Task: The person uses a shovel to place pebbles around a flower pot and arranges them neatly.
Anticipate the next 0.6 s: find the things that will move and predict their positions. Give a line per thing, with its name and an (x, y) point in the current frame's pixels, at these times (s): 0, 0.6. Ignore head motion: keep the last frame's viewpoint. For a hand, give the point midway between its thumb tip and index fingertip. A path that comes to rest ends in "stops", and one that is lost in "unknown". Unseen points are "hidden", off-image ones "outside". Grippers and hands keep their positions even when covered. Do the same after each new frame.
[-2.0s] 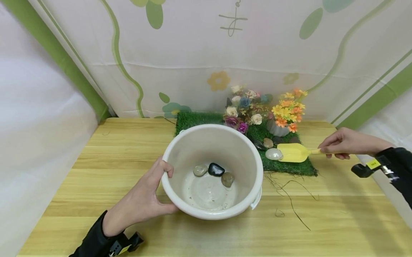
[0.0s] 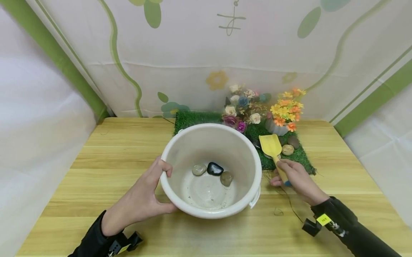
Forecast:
yellow toy shovel: (274, 154) (265, 159)

